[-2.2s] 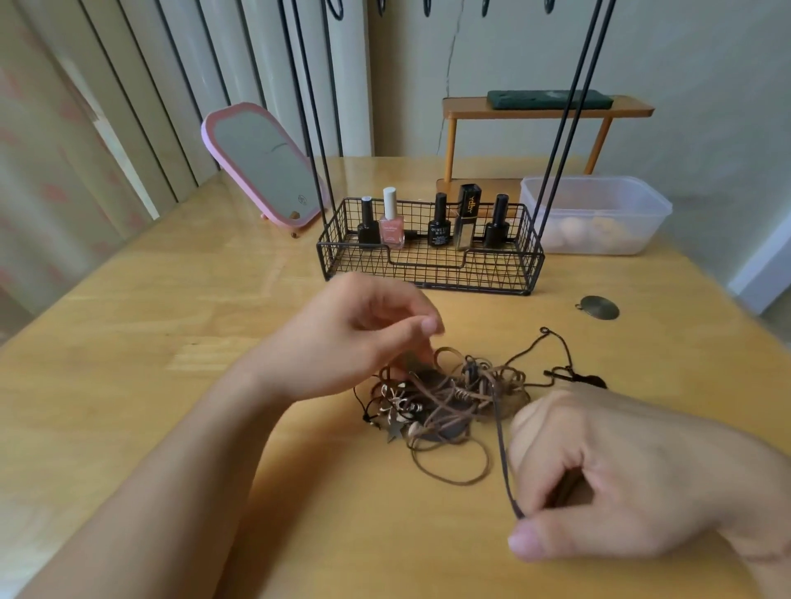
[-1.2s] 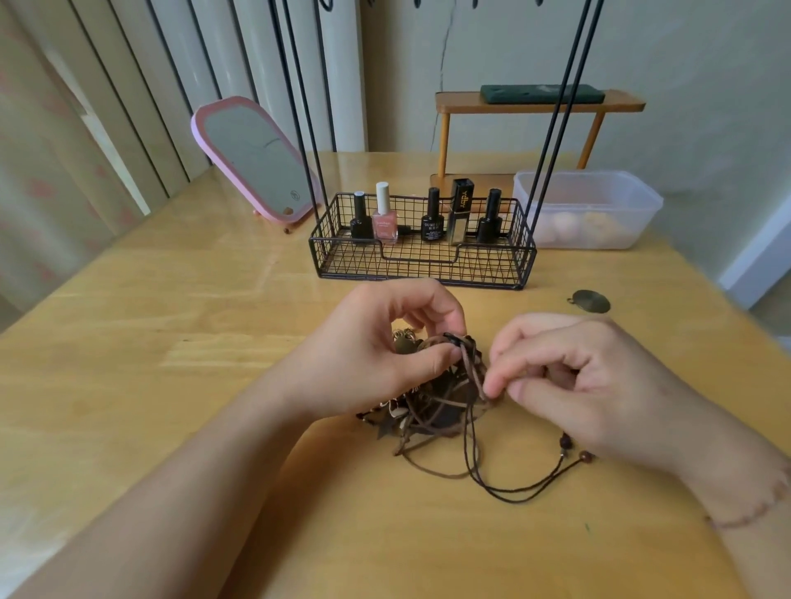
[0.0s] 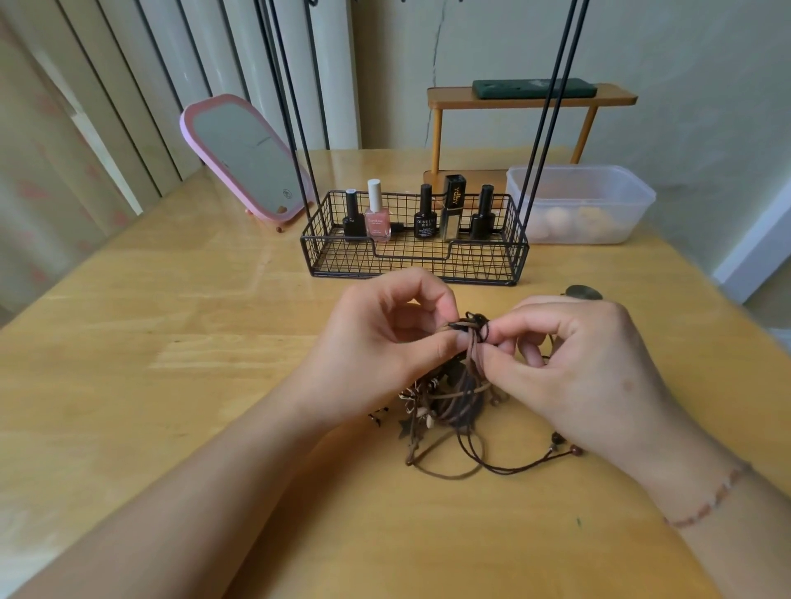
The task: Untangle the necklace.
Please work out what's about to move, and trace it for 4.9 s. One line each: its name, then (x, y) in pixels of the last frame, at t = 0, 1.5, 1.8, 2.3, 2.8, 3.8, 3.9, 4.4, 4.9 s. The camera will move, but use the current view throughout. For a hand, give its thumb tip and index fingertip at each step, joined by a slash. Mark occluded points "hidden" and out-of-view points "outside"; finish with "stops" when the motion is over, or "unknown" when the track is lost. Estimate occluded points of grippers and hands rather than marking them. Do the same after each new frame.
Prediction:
tangled bunch of cord necklaces: (452, 380) (436, 369) (464, 379) (461, 384) (463, 385) (456, 380) (454, 380) (449, 376) (451, 388)
left hand: (466, 344)/(451, 329) (421, 312)/(422, 310) (456, 347)/(453, 343) (461, 355)/(480, 325) (516, 418)/(484, 379) (465, 355)/(484, 346) (459, 352)/(474, 347) (415, 384)/(414, 408) (457, 363)/(452, 332)
right hand: (474, 351)/(477, 355) (617, 252)/(607, 259) (563, 264)/(571, 270) (560, 269)/(574, 279) (581, 237)/(552, 264) (576, 256)/(585, 267) (569, 259)/(578, 274) (630, 231)/(664, 295) (527, 387)/(538, 441)

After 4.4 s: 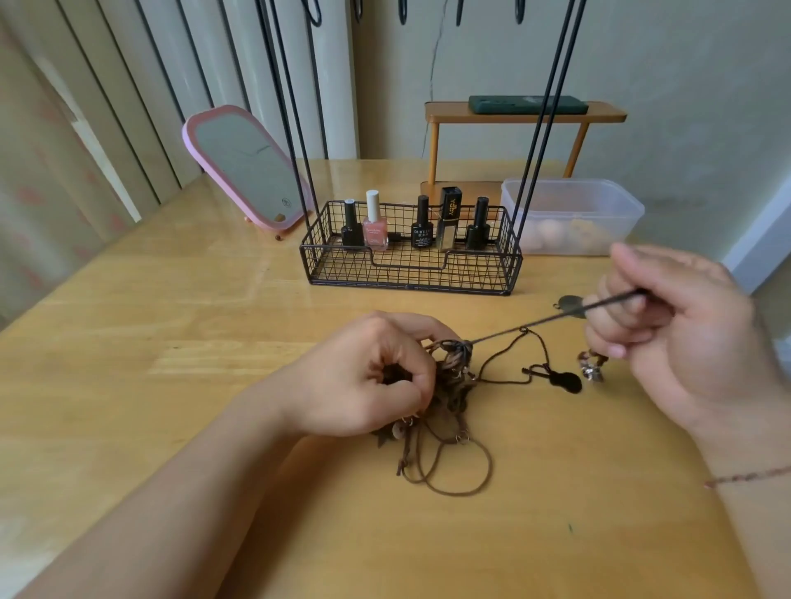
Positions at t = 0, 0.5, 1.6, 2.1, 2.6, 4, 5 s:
left hand: (412, 391)/(411, 414) (452, 371)/(448, 340) (468, 354)/(433, 364) (461, 354)/(459, 339) (453, 339)/(450, 338) (440, 333)/(445, 344) (465, 339)/(459, 352)
right hand: (617, 246)/(649, 307) (519, 394)/(531, 447) (469, 360)/(480, 354) (477, 356)/(478, 360) (495, 330)/(495, 351) (494, 320)/(490, 330) (512, 311)/(495, 292)

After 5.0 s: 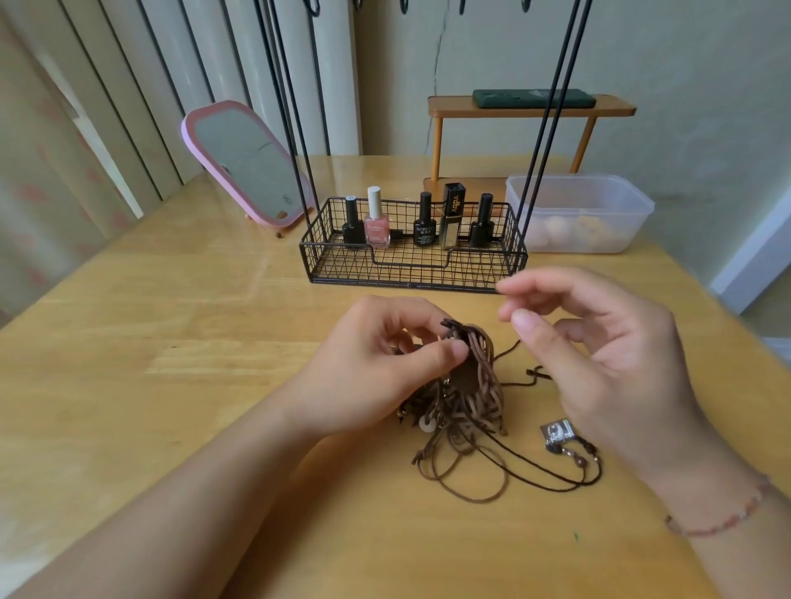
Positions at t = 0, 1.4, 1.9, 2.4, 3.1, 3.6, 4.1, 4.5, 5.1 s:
tangled bunch of cord necklaces: (462, 385) (464, 398) (444, 379) (467, 335) (402, 383) (406, 385) (394, 371) (385, 368) (386, 363)
left hand: (467, 340)/(461, 353) (483, 358)/(440, 358) (408, 308)/(409, 341) (335, 259)/(332, 277) (336, 253)/(326, 248) (398, 385)/(425, 356) (376, 339)/(405, 325) (365, 324)/(388, 304) (350, 308)/(375, 289)
right hand: (517, 312)/(499, 292) (487, 335)/(477, 337) (508, 324)/(504, 325) (580, 281)/(559, 278) (445, 447)/(463, 417) (471, 491)/(500, 490) (467, 366)/(454, 297) (473, 317)/(462, 327) (393, 537)/(441, 453)

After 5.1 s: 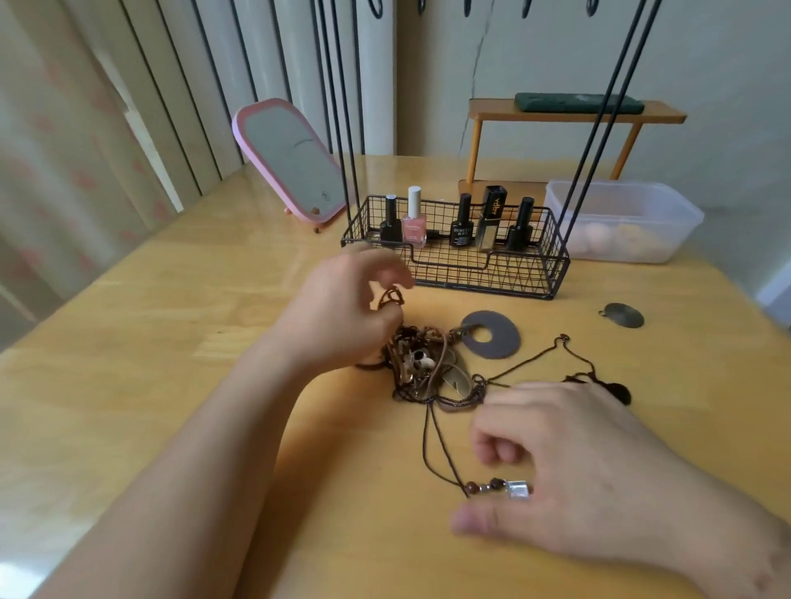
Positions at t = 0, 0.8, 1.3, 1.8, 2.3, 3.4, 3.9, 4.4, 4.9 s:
tangled bunch of cord necklaces: (425, 361) (432, 351) (425, 348) (432, 335) (435, 355) (456, 338) (447, 354) (444, 359) (453, 349)
left hand: (392, 304)/(417, 287) (404, 314)/(428, 324) (411, 291)/(427, 306) (426, 302)/(439, 277) (417, 341)/(460, 301) (433, 351)/(476, 259) (421, 347)/(478, 283) (436, 312)/(464, 296) (431, 347)/(467, 267)
right hand: (442, 528)/(483, 451) (649, 310)/(626, 327) (660, 344)/(706, 369) (513, 475)/(549, 486) (492, 377)/(495, 370) (467, 387)/(465, 384) (598, 297)/(578, 335) (617, 330)/(569, 353) (568, 444)/(515, 473)

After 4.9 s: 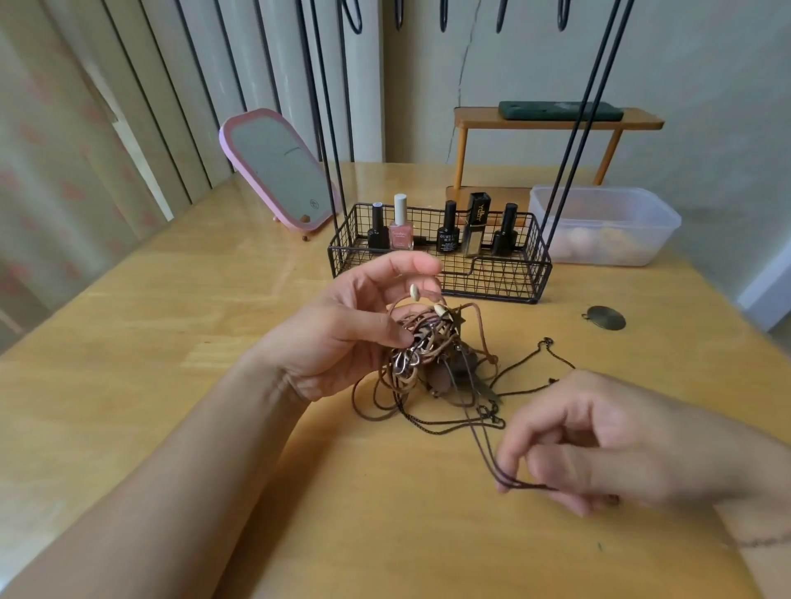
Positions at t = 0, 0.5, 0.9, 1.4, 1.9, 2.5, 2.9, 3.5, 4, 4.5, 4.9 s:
tangled bunch of cord necklaces: (433, 356) (433, 365) (435, 373) (449, 377) (452, 376) (440, 366) (452, 369) (444, 361) (438, 370) (426, 378) (413, 385)
left hand: (414, 353)/(447, 275) (412, 368)/(462, 277) (413, 362)/(457, 281) (436, 370)/(453, 338) (435, 361)/(455, 349) (401, 325)/(430, 318) (438, 351)/(451, 323) (414, 311)/(442, 302) (416, 325)/(444, 305) (389, 288)/(404, 255) (387, 301)/(402, 295)
right hand: (538, 446)/(495, 476) (478, 396)/(483, 276) (486, 362)/(476, 354) (522, 344)/(501, 346) (537, 350)/(516, 366) (459, 395)/(481, 399) (476, 393)/(489, 403) (490, 369)/(496, 385) (470, 437)/(473, 435) (472, 491)/(482, 491) (460, 411)/(456, 405)

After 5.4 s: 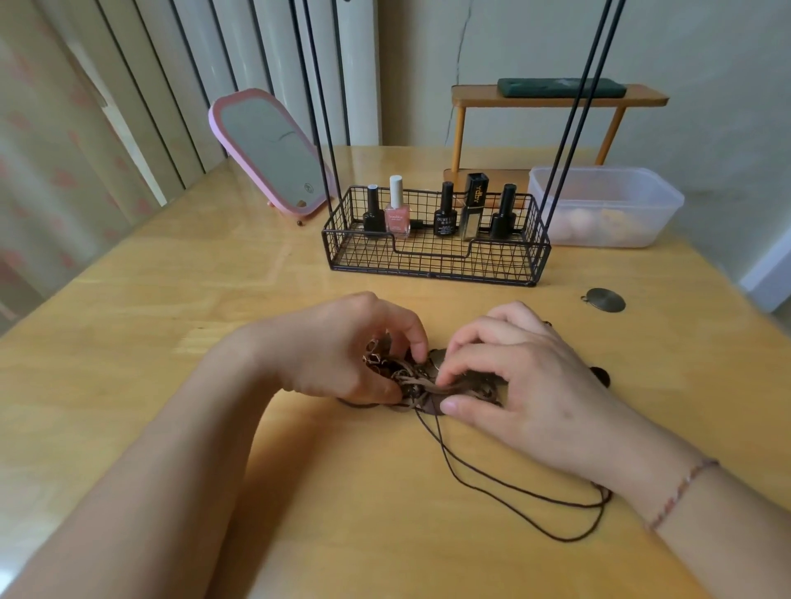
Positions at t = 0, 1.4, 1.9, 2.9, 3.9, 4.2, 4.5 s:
tangled bunch of cord necklaces: (420, 378) (456, 358) (457, 354) (448, 352) (446, 347) (449, 347) (441, 344)
left hand: (406, 397)/(427, 362) (432, 329)/(443, 323) (394, 332)/(444, 297) (433, 331)/(464, 285) (417, 304)/(449, 291) (421, 314)/(448, 284) (424, 317)/(451, 263)
right hand: (440, 402)/(432, 387) (489, 325)/(490, 331) (509, 300)/(508, 306) (470, 337)/(468, 328) (636, 273)/(581, 219) (585, 282)/(569, 284) (501, 448)/(473, 406)

